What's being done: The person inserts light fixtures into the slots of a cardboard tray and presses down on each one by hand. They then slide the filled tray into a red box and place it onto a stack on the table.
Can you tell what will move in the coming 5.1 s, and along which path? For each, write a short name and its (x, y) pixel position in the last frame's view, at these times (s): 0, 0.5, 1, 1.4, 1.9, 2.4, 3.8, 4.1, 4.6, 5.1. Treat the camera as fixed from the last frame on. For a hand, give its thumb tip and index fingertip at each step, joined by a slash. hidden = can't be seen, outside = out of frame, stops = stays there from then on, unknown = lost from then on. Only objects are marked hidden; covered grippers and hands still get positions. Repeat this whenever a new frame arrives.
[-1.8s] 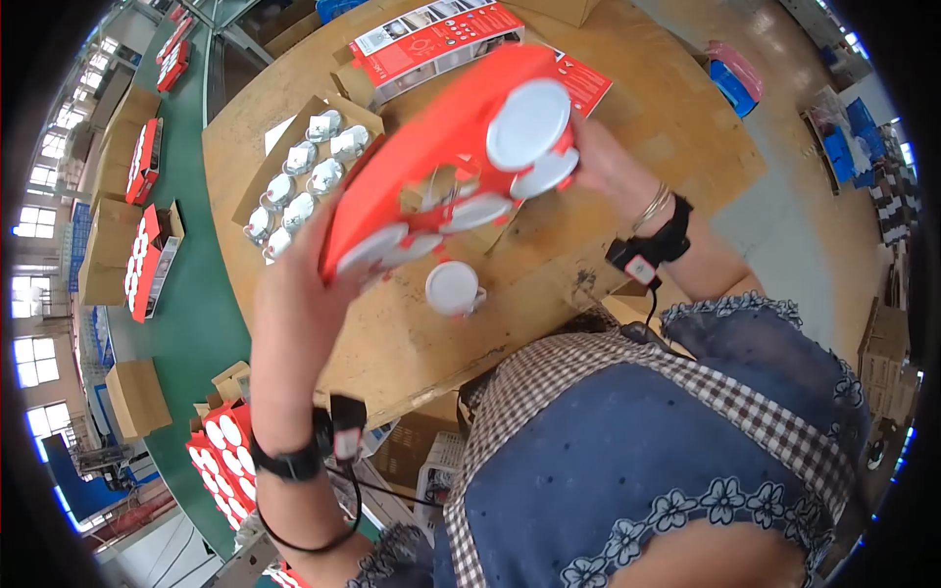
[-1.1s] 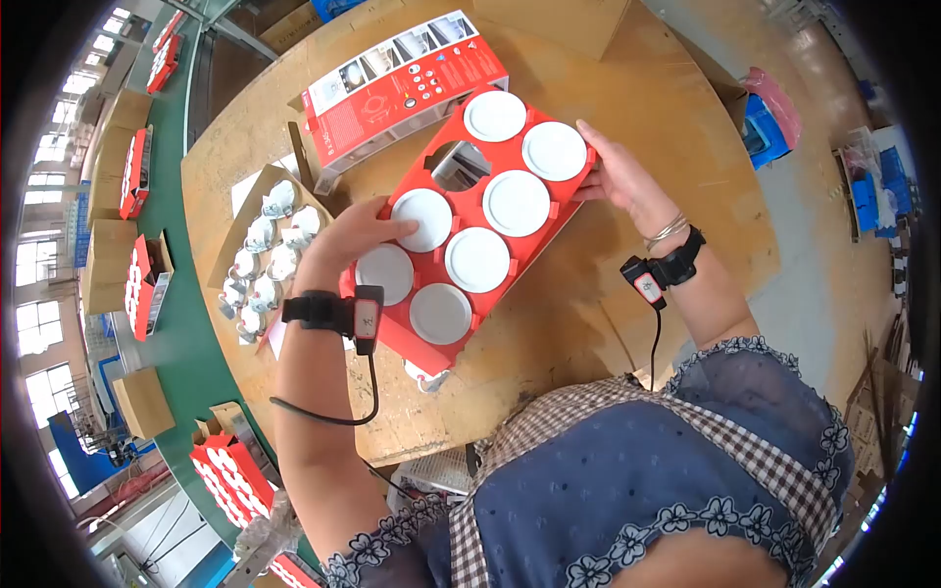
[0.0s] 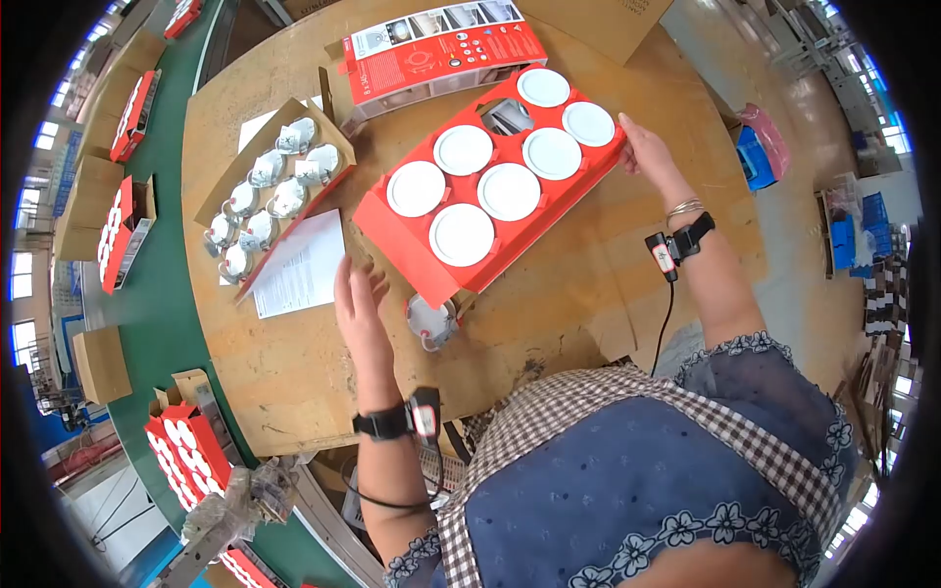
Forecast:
red cardboard tray of round lights: (493, 173) (493, 172) (489, 179) (486, 180) (483, 204) (542, 279) (436, 317) (425, 333) stops
white round light fixture: (431, 319) (431, 319) (431, 319) (431, 319) (431, 319) (431, 319) (439, 335) (468, 360) (475, 380) (465, 382)
left hand: (354, 273)/(350, 256) (401, 207)/(371, 198) (402, 219)/(360, 196) (404, 221)/(350, 192) (435, 311)/(338, 237) (478, 349)/(511, 343) (439, 362)/(401, 343) (458, 388)/(426, 377) (475, 408)/(454, 369) (467, 405)/(430, 370)
right hand: (618, 114)/(614, 145) (615, 118)/(613, 153) (623, 126)/(605, 150) (619, 135)/(599, 148) (633, 155)/(589, 172) (612, 206)/(596, 198) (530, 291)/(534, 258) (477, 348)/(465, 341) (473, 368)/(465, 369) (465, 365)/(456, 368)

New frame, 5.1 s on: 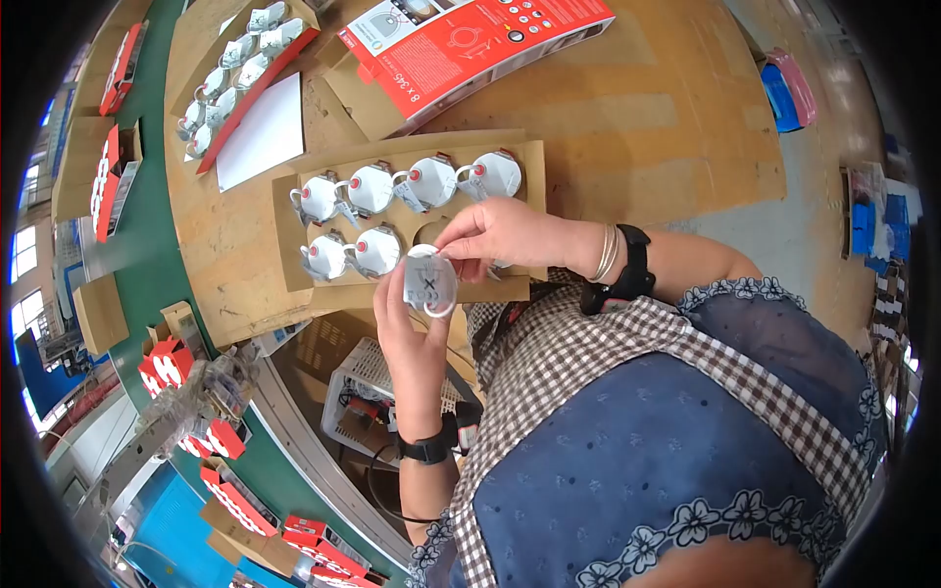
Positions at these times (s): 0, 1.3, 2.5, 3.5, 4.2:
red cardboard tray of round lights: (409, 220) (408, 225) (418, 230) (428, 208) (425, 218)
white round light fixture: (428, 278) (427, 254) (433, 270) (414, 276) (411, 289)
left hand: (450, 305)/(403, 260) (426, 249)/(397, 231) (424, 259)/(411, 243) (434, 296)/(405, 278) (425, 299)/(422, 297)
right hand: (443, 255)/(436, 258) (506, 172)/(502, 140) (499, 187)/(459, 211) (550, 218)/(539, 202) (438, 297)/(416, 287)

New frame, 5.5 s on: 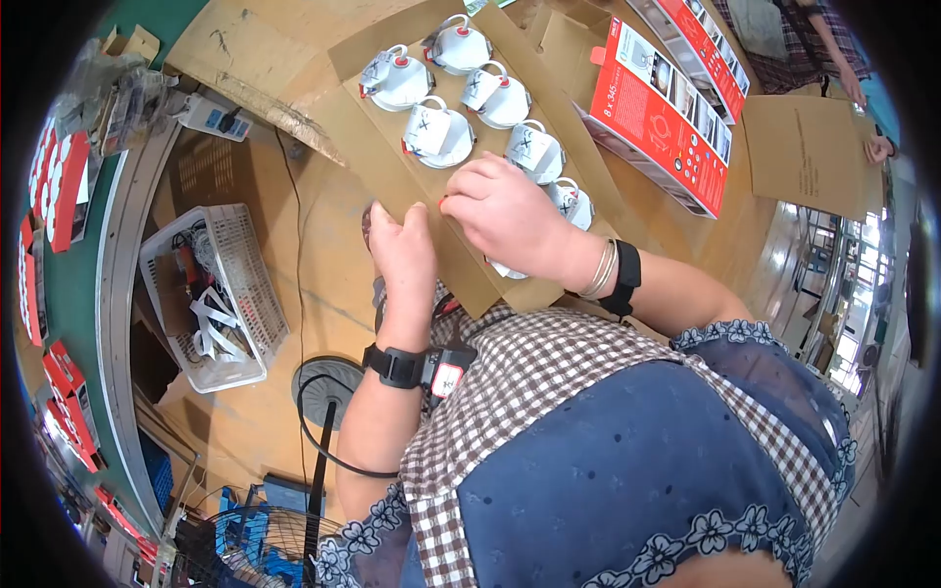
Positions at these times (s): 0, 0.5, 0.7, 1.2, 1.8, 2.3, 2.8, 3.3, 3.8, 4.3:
red cardboard tray of round lights: (476, 156) (482, 160) (482, 163) (483, 165) (485, 165) (490, 167) (491, 162) (500, 163) stops
white round light fixture: (479, 209) (483, 213) (482, 213) (483, 214) (488, 217) (489, 218) (487, 207) (499, 212) stops
left hand: (415, 205)/(406, 190) (421, 208)/(412, 196) (424, 208)/(414, 194) (424, 214)/(416, 199) (428, 218)/(422, 208) (432, 217)/(425, 215) (437, 211)/(429, 201) (442, 204)/(431, 197) (447, 210)/(436, 203) (449, 210)/(434, 204)
right hand: (464, 221)/(460, 215) (461, 221)/(465, 217) (461, 221)/(466, 221) (464, 224)/(466, 220) (469, 237)/(475, 232) (474, 229)/(478, 227) (477, 220)/(468, 210) (489, 227)/(475, 223) (498, 247)/(492, 243) (488, 235)/(477, 230)

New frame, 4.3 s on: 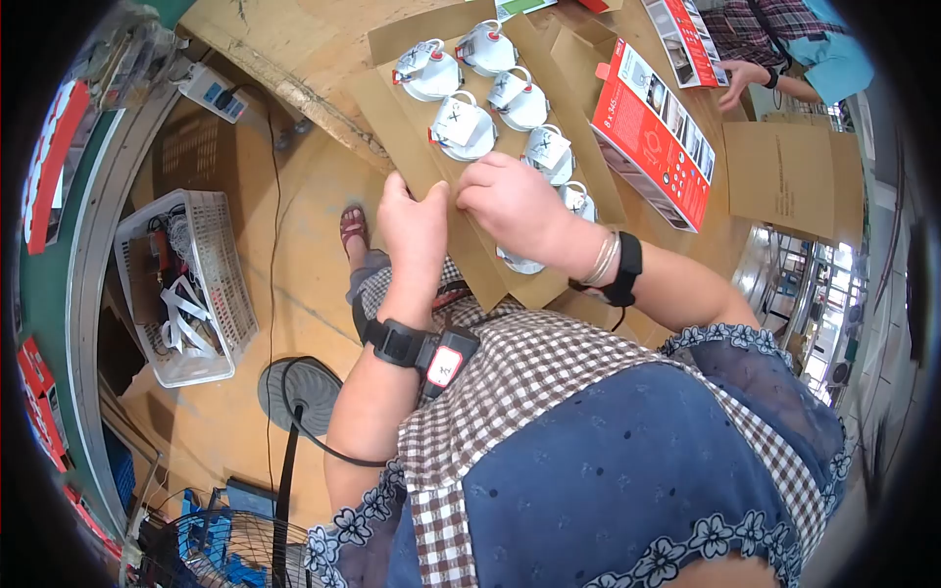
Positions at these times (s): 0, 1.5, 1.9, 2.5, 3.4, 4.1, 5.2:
red cardboard tray of round lights: (496, 150) (487, 150) (480, 148) (477, 151) (463, 140) (487, 149) (501, 154)
white round light fixture: (491, 198) (488, 181) (491, 180) (475, 194) (461, 181) (503, 180) (484, 200)
left hand: (442, 186)/(426, 179) (424, 174)/(407, 161) (420, 174)/(404, 164) (420, 175)/(405, 164) (424, 185)/(407, 170) (499, 214)/(523, 172) (482, 215)/(507, 190)
right hand: (477, 214)/(467, 208) (481, 208)/(462, 183) (493, 203)/(471, 185) (483, 210)/(463, 188) (526, 192)/(530, 160) (543, 173)/(550, 162) (602, 171)/(559, 167)

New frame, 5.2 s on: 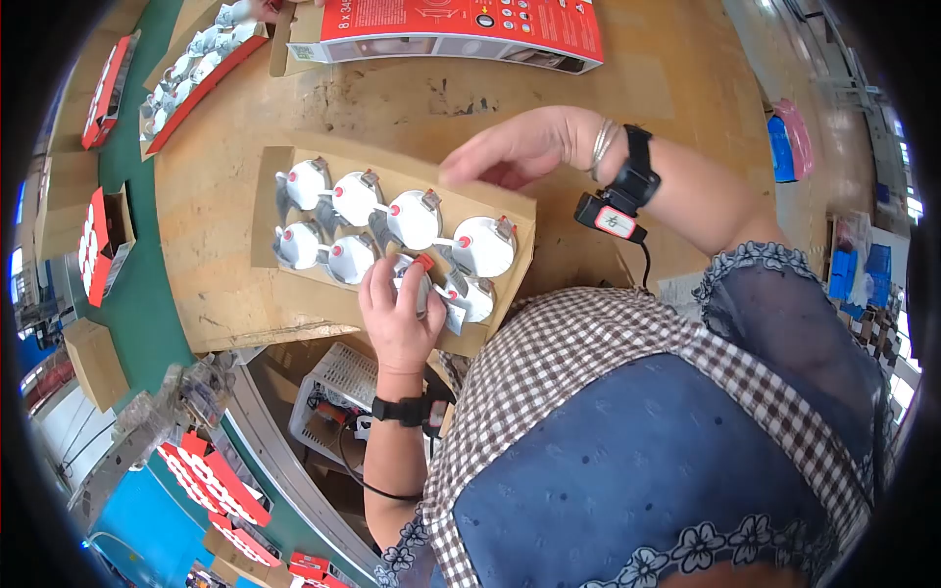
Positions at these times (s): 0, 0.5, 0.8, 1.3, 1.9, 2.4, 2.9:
left hand: (428, 291)/(419, 263) (430, 293)/(422, 270) (429, 296)/(421, 268) (422, 282)/(411, 260) (425, 282)/(419, 266) (428, 290)/(424, 281) (417, 302)/(418, 288)
right hand: (446, 179)/(436, 188) (458, 154)/(418, 207) (423, 154)/(394, 199) (438, 166)/(409, 209) (442, 169)/(414, 211) (442, 181)/(417, 232) (436, 210)/(417, 244)

